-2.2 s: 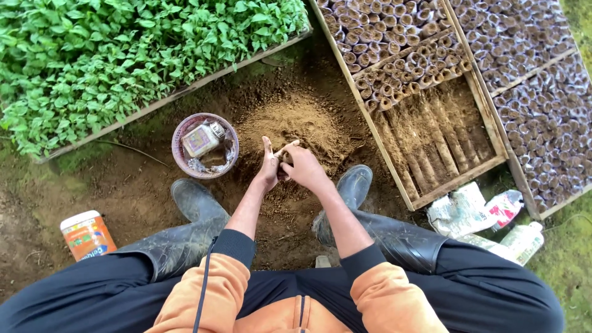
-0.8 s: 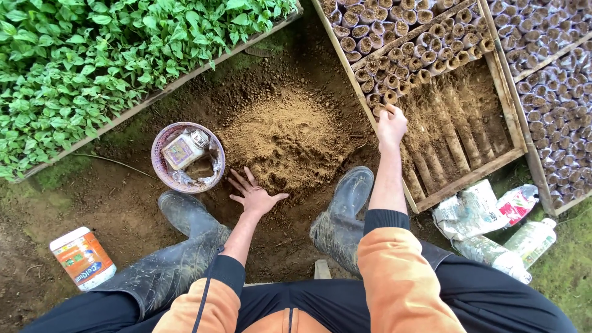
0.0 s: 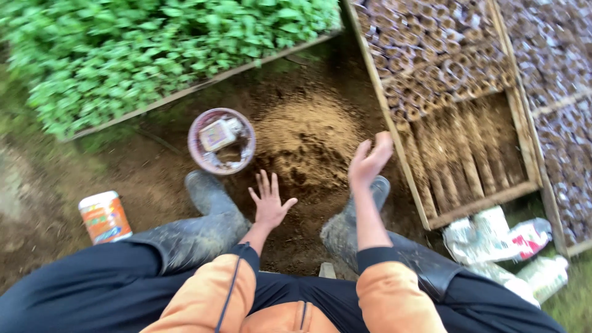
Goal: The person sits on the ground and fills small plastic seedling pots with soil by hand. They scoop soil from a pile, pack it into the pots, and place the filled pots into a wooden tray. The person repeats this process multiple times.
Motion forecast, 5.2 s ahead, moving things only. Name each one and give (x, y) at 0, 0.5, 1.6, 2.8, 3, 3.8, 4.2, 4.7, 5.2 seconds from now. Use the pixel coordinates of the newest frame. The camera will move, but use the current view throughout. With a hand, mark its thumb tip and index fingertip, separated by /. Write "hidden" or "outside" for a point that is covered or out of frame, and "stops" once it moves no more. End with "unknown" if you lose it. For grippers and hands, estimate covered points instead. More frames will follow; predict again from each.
small clear plastic seedling pot: hidden hidden (221, 161) (296, 153) (299, 151) (296, 153) (293, 149) (289, 161) (285, 170)
left hand: (297, 200)/(274, 173) (252, 162)/(277, 161) (198, 170)/(203, 164) (293, 148)/(296, 146) (281, 136)/(283, 129) (300, 146)/(296, 129) (291, 143)/(283, 118) (274, 170)/(276, 172) (287, 187)/(286, 182)
right hand: (370, 142)/(378, 132) (286, 201)/(267, 180) (224, 157)/(224, 158) (303, 152)/(300, 151) (308, 148)/(306, 151) (302, 151)/(301, 148) (296, 172)/(303, 149) (278, 174)/(276, 159) (300, 168)/(296, 155)

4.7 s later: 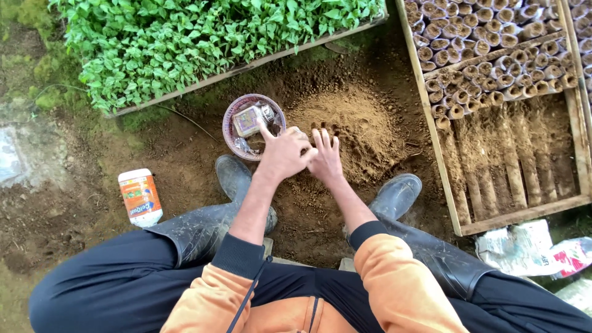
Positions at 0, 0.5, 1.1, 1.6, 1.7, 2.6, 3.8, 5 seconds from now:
small clear plastic seedling pot: (325, 143) (319, 153) (313, 148) stops
left hand: (310, 150)/(311, 153) (319, 170)/(319, 165) (306, 169)/(314, 166) (307, 170)/(311, 164) (310, 171)/(312, 164) (311, 170)/(312, 163) (313, 171)/(311, 163) (313, 168)/(314, 157)
right hand: (310, 156)/(310, 141) (333, 152)/(331, 139) (327, 157)/(310, 135) (335, 159)/(327, 146) (330, 154)/(329, 145) (333, 156)/(327, 146) (322, 151)/(320, 141) (318, 160)/(312, 142)

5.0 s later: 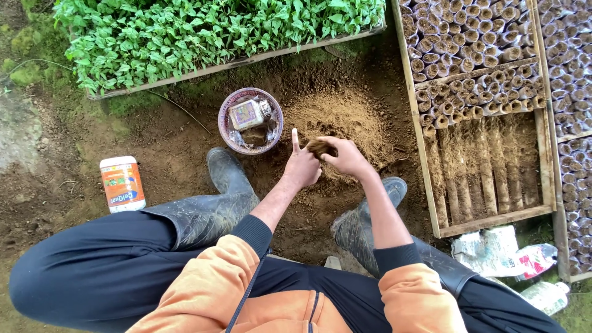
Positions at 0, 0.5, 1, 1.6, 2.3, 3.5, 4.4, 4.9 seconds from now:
small clear plastic seedling pot: (315, 149) (314, 150) (312, 151) (318, 151) (317, 151) (312, 146) (302, 141) (317, 137)
left hand: (313, 167)/(314, 157) (317, 167)/(312, 159) (318, 168)/(319, 155) (321, 167)/(316, 161) (317, 166)/(318, 160) (310, 131)/(319, 137) (298, 128)/(304, 133) (314, 124)/(325, 132)
right hand: (323, 159)/(318, 140) (323, 168)/(315, 140) (318, 161)/(310, 141) (326, 166)/(324, 146) (325, 155)/(320, 150) (310, 152)/(313, 141) (322, 142)/(320, 136) (324, 144)/(329, 124)

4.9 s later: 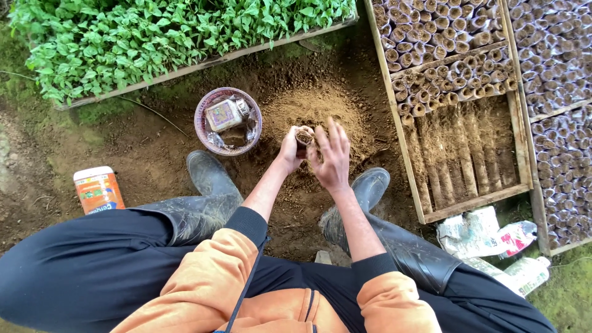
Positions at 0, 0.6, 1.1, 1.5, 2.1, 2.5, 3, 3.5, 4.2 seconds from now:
small clear plastic seedling pot: (303, 137) (304, 139) (307, 141) (308, 141) (308, 144) (291, 133) (290, 134) (299, 132) (300, 133)
left hand: (300, 125)/(311, 132) (302, 125)/(313, 133) (307, 130)/(312, 138) (310, 131)/(311, 139) (311, 134)/(311, 143) (291, 123)/(297, 126) (288, 121)/(293, 128) (298, 118)/(309, 126) (299, 121)/(306, 126)
right hand: (311, 144)/(316, 124) (307, 141)/(308, 135) (313, 142)/(314, 140) (313, 143)/(311, 141) (313, 144)/(311, 142) (317, 145)/(311, 137) (308, 136)/(306, 130) (293, 145)/(301, 125) (297, 143)/(302, 122)

